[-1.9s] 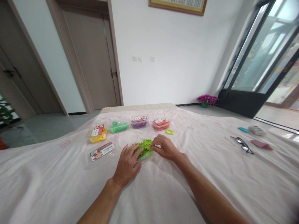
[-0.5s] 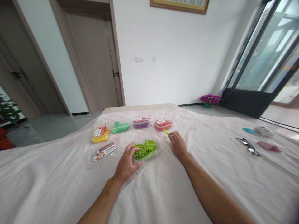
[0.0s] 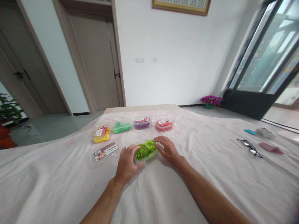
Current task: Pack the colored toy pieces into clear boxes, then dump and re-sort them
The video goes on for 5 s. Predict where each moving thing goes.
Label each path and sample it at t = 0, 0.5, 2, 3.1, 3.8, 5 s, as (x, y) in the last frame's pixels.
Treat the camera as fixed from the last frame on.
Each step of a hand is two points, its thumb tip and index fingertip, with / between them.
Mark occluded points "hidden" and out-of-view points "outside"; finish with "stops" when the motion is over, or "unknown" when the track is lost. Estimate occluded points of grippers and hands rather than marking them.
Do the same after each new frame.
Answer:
clear lid with label: (106, 152) (106, 152) (108, 149) (116, 143) (119, 136) (142, 146)
left hand: (142, 161)/(140, 148) (144, 163)/(141, 147) (114, 154)/(105, 146) (108, 150)/(105, 144) (110, 145)/(108, 142) (130, 148)/(125, 145)
right hand: (156, 145)/(153, 142) (156, 146)/(151, 139) (131, 144)/(129, 139) (156, 139)/(151, 137) (155, 139)/(151, 137) unknown

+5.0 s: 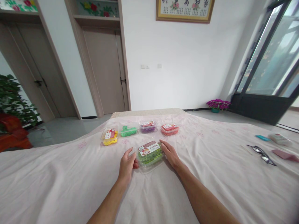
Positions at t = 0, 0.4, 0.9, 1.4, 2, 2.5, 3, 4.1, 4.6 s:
left hand: (138, 151)/(133, 148) (140, 152)/(137, 151) (134, 149)/(134, 153) (134, 150)/(132, 147) (134, 149)/(134, 149) (134, 155)/(134, 151) (135, 157)/(134, 153) (132, 153)/(131, 149) (138, 154)/(134, 145)

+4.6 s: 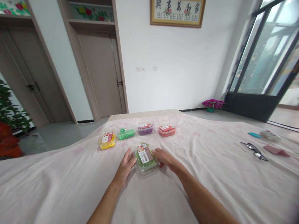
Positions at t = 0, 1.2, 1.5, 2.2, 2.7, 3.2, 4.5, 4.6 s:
clear box of lime-green pieces: (147, 163) (171, 143) (176, 141) (183, 138) stops
clear lid with label: (145, 155) (172, 138) (175, 136) (183, 134) stops
clear box of red pieces: (167, 131) (167, 131) (166, 129) (174, 128) stops
clear box of purple pieces: (145, 129) (145, 129) (145, 129) (145, 129) (145, 129) (148, 128) (156, 126) (156, 126)
clear box of mint-green pieces: (126, 134) (126, 134) (126, 134) (126, 134) (126, 134) (126, 134) (145, 141) (151, 140)
left hand: (136, 156)/(131, 147) (137, 157)/(135, 152) (137, 158)/(137, 153) (139, 158)/(139, 155) (139, 157)/(141, 155) stops
right hand: (153, 150)/(154, 157) (178, 140)/(181, 134) (161, 137)/(162, 129) (165, 134)/(166, 131) (156, 130)/(155, 127) (153, 128)/(150, 129) (155, 137)/(153, 138) (161, 138)/(159, 139)

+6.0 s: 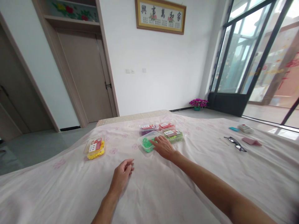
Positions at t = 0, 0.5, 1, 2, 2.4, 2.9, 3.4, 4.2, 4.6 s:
clear box of yellow pieces: (95, 148) (95, 148) (95, 148) (104, 144) (103, 143) (118, 140) (136, 137) stops
left hand: (132, 165)/(133, 161) (132, 165)/(134, 162) (124, 162)/(124, 157) (110, 142)/(99, 143) (111, 144)/(104, 143) (120, 144)/(119, 141) (136, 144)/(136, 138) unknown
right hand: (155, 148)/(150, 141) (152, 140)/(149, 140) (155, 152)/(149, 146) (156, 156)/(154, 157) (156, 156)/(155, 157) (156, 156)/(155, 157) (156, 156)/(155, 157) (158, 162)/(157, 156) (159, 165)/(158, 157)

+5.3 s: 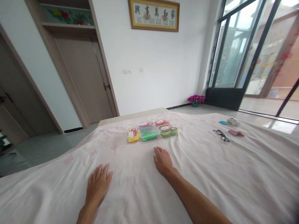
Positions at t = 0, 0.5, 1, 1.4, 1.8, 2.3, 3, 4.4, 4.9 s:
clear box of lime-green pieces: (169, 132) (168, 132) (168, 131) (168, 131) (168, 131) (168, 131) (168, 131) (169, 131) (172, 141)
clear lid with label: (167, 128) (167, 128) (167, 127) (167, 127) (167, 127) (167, 127) (167, 127) (168, 128) (171, 136)
right hand: (156, 156)/(154, 148) (171, 132)/(175, 129) (174, 139)/(176, 133) (170, 145)/(167, 143) (170, 146)/(166, 144) (169, 146)/(166, 146) (168, 147)/(165, 147) (165, 133)/(165, 133) (169, 144)/(167, 143)

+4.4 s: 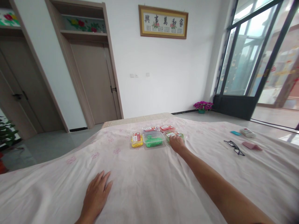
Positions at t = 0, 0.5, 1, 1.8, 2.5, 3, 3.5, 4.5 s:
clear box of lime-green pieces: (175, 138) (178, 149) (139, 169) (139, 163) (127, 170) (129, 168) (123, 174) (126, 171)
clear lid with label: (174, 134) (177, 144) (140, 163) (139, 156) (128, 160) (129, 159) (125, 164) (126, 163)
left hand: (109, 182)/(108, 173) (109, 181)/(109, 173) (115, 182)/(119, 176) (128, 183)/(129, 168) (135, 175)/(120, 157) (135, 172)/(123, 153) (127, 176)/(113, 160) (124, 169)/(115, 163)
right hand: (171, 140)/(170, 140) (175, 153)/(173, 152) (147, 177)/(140, 169) (128, 172)/(129, 164) (134, 169)/(128, 161) (137, 164)/(133, 159) (129, 178)/(123, 168) (131, 173)/(128, 164)

